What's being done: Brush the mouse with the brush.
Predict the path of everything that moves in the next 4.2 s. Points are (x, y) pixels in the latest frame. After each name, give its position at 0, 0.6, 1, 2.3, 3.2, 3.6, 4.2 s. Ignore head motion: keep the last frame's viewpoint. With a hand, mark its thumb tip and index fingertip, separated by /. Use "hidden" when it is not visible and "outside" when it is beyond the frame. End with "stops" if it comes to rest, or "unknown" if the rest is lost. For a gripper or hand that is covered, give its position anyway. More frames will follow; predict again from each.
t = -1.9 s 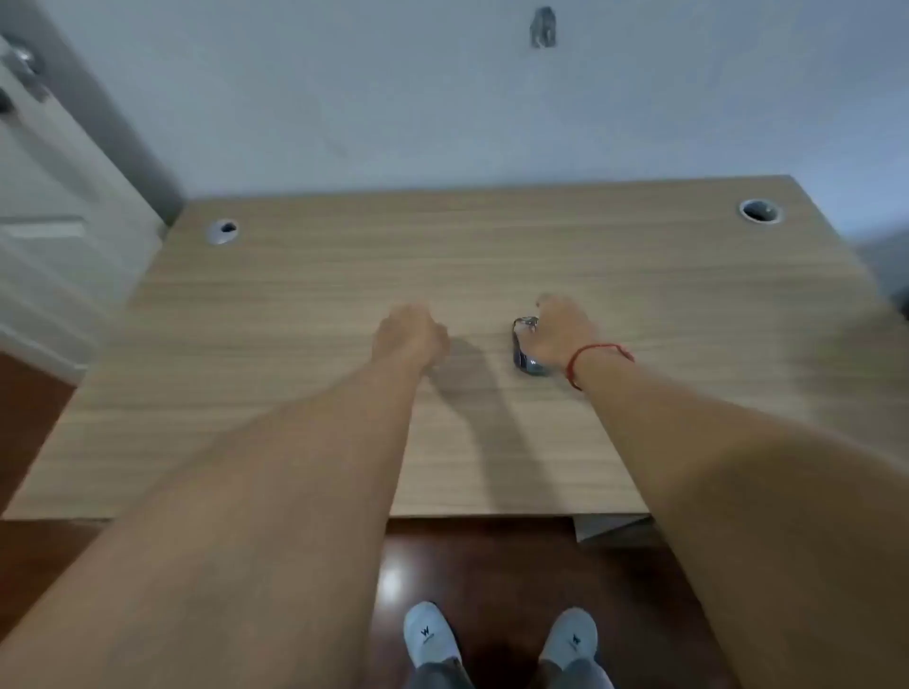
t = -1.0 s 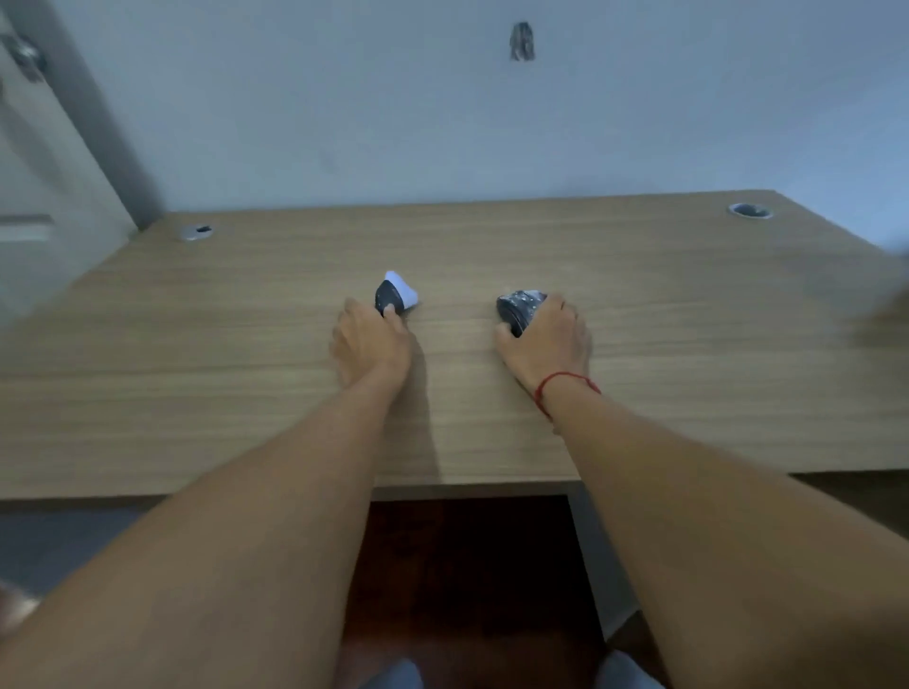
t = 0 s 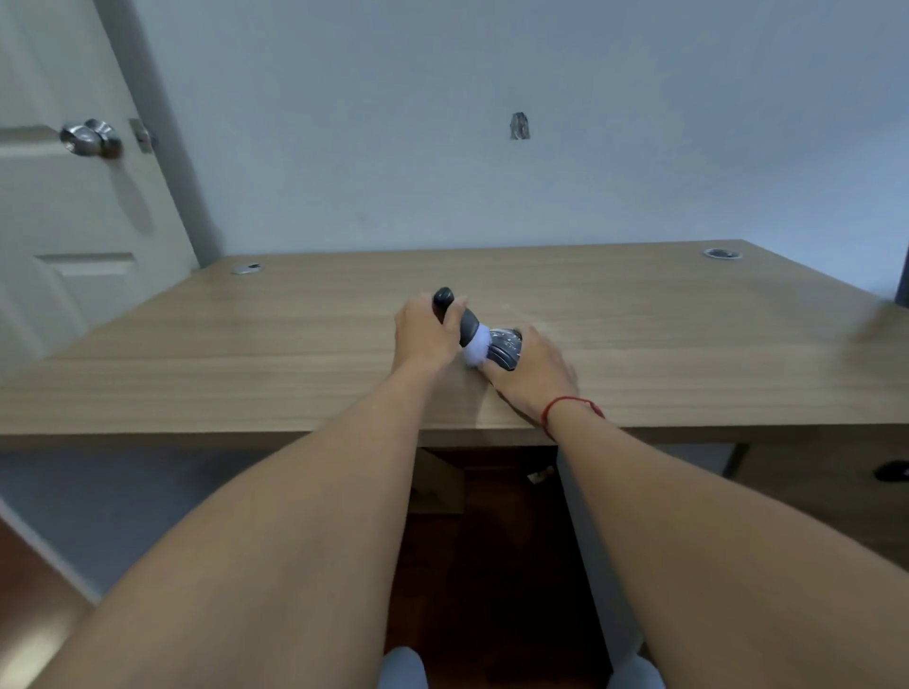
black-handled brush with white bristles: (463, 325) (451, 326) (460, 327) (459, 335) (456, 323) (462, 316) (443, 326)
left hand: (458, 294)/(448, 321) (452, 302)/(431, 315) (455, 299)/(438, 315) (451, 307)/(438, 321) (451, 298)/(437, 310) (453, 290)/(439, 301) (437, 299)/(423, 312)
right hand: (474, 361)/(504, 343) (475, 360)/(502, 342) (475, 360)/(500, 343) (502, 339)/(504, 349) (475, 364)/(504, 337) (484, 372)/(501, 336) (499, 371)/(498, 336)

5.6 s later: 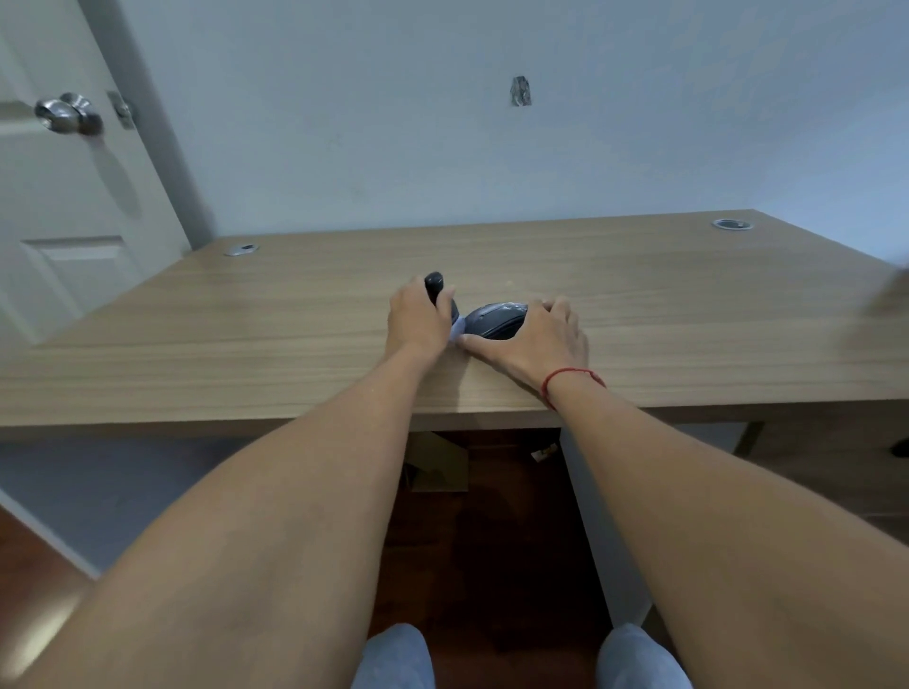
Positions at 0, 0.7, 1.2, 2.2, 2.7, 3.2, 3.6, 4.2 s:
black-handled brush with white bristles: (447, 305) (463, 299) (453, 298) (473, 281) (473, 303) (463, 313) (461, 298) (448, 288)
left hand: (447, 280)/(430, 294) (462, 272)/(448, 288) (459, 285)/(442, 299) (469, 256)/(459, 285) (473, 278)/(462, 301) (465, 291)/(450, 310) (460, 269)/(444, 284) (452, 265)/(437, 282)
right hand: (456, 335)/(523, 317) (460, 338)/(515, 307) (466, 343)/(512, 309) (464, 348)/(503, 319) (473, 351)/(500, 330) (465, 348)/(505, 324) (483, 352)/(514, 314) (479, 338)/(515, 300)

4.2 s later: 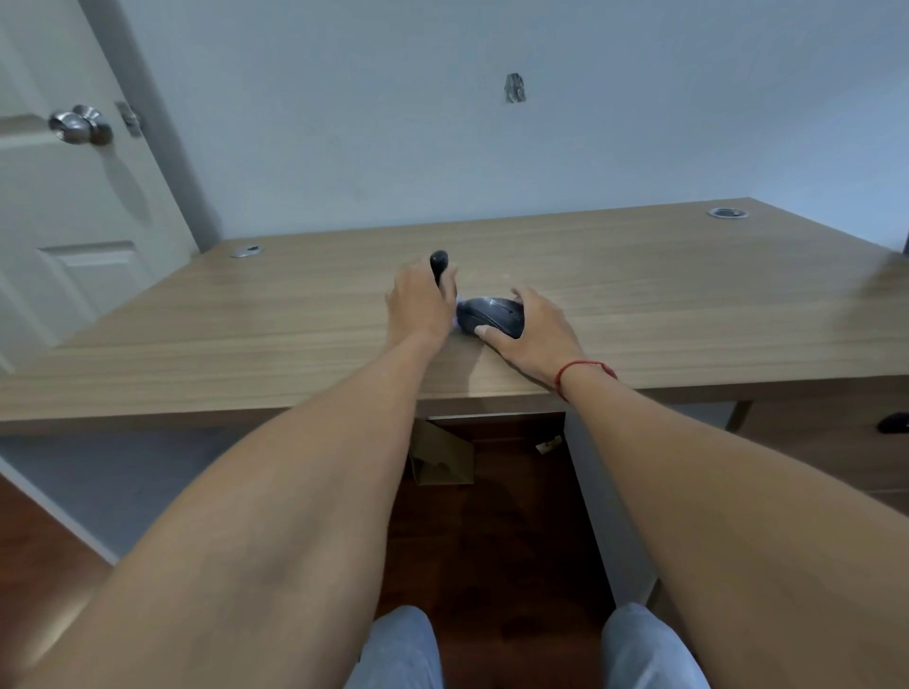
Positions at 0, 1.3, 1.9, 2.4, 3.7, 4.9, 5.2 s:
black-handled brush with white bristles: (445, 281) (442, 294) (453, 296) (456, 306) (446, 280) (454, 266) (444, 291)
left hand: (447, 259)/(434, 276) (448, 282)/(436, 286) (446, 272)/(440, 291) (442, 279)/(446, 300) (439, 251)/(431, 272) (450, 241)/(439, 260) (447, 266)/(432, 282)
right hand: (475, 329)/(510, 292) (476, 333)/(512, 290) (484, 303)/(510, 295) (491, 300)/(509, 298) (470, 337)/(495, 303) (475, 326)/(520, 301) (444, 324)/(497, 318)

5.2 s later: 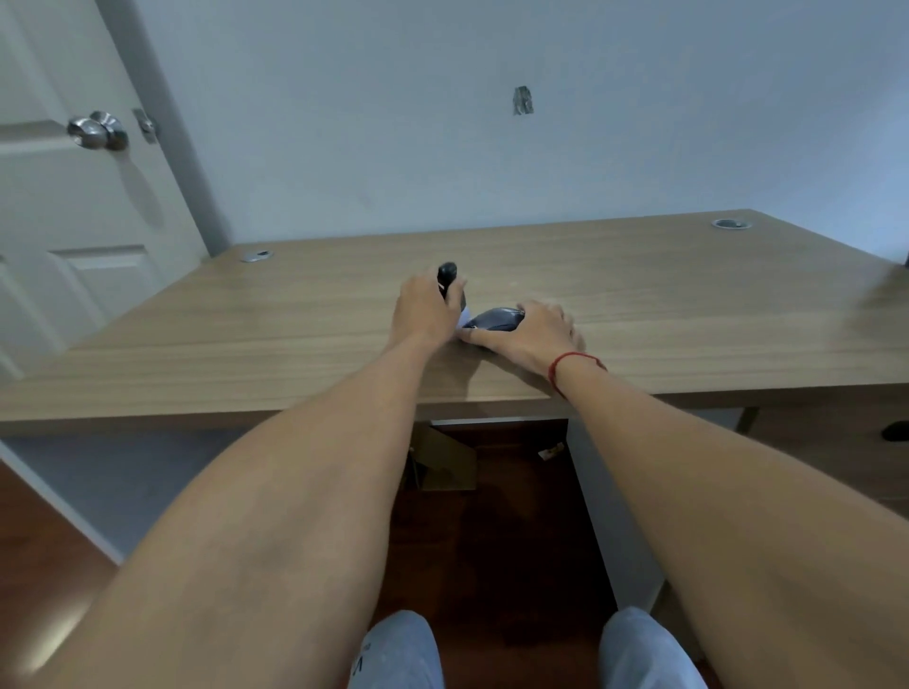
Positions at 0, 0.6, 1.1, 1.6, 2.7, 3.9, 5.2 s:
black-handled brush with white bristles: (456, 297) (480, 285) (489, 288) (508, 276) (493, 283) (460, 308) (453, 301)
left hand: (460, 272)/(444, 287) (481, 252)/(464, 284) (492, 263)/(480, 292) (508, 254)/(493, 286) (488, 260)/(475, 283) (447, 280)/(447, 304) (446, 266)/(442, 296)
right hand: (457, 329)/(507, 323) (463, 333)/(519, 294) (477, 343)/(519, 288) (484, 345)/(496, 306) (465, 333)/(489, 318) (508, 302)/(503, 320) (516, 298)/(512, 311)

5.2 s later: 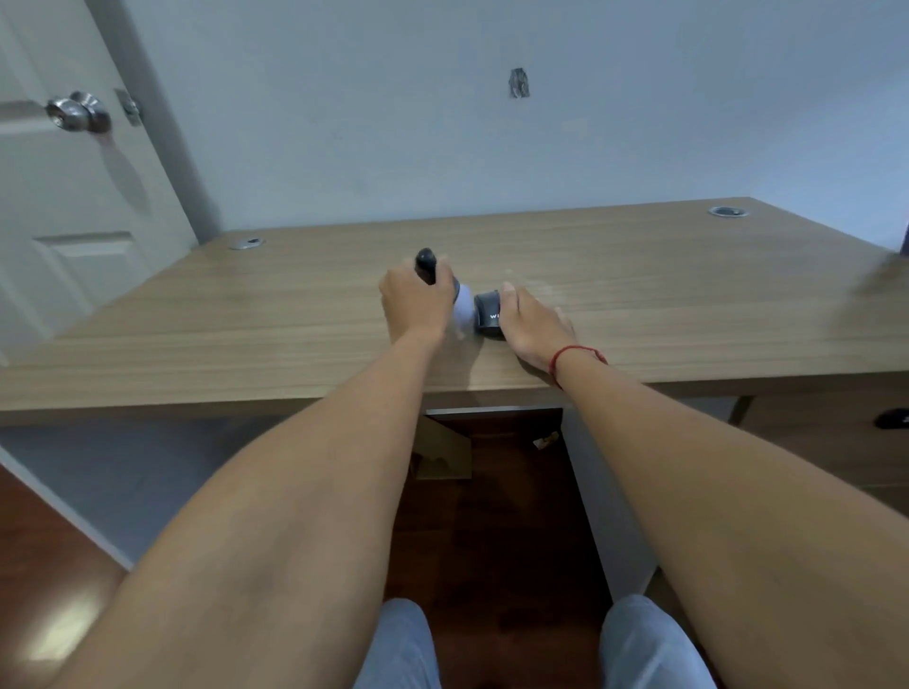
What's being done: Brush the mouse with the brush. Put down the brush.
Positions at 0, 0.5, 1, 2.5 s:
black-handled brush with white bristles: (447, 288) (479, 263) (468, 272) (460, 288)
dark gray computer mouse: (491, 314) (493, 311) (494, 311) (510, 304)
left hand: (440, 253)/(435, 284) (478, 234)/(462, 264) (480, 249)/(459, 266) (472, 292)/(463, 294)
right hand: (511, 286)/(507, 299) (470, 326)/(500, 303) (470, 330)/(496, 308) (483, 318)/(520, 309)

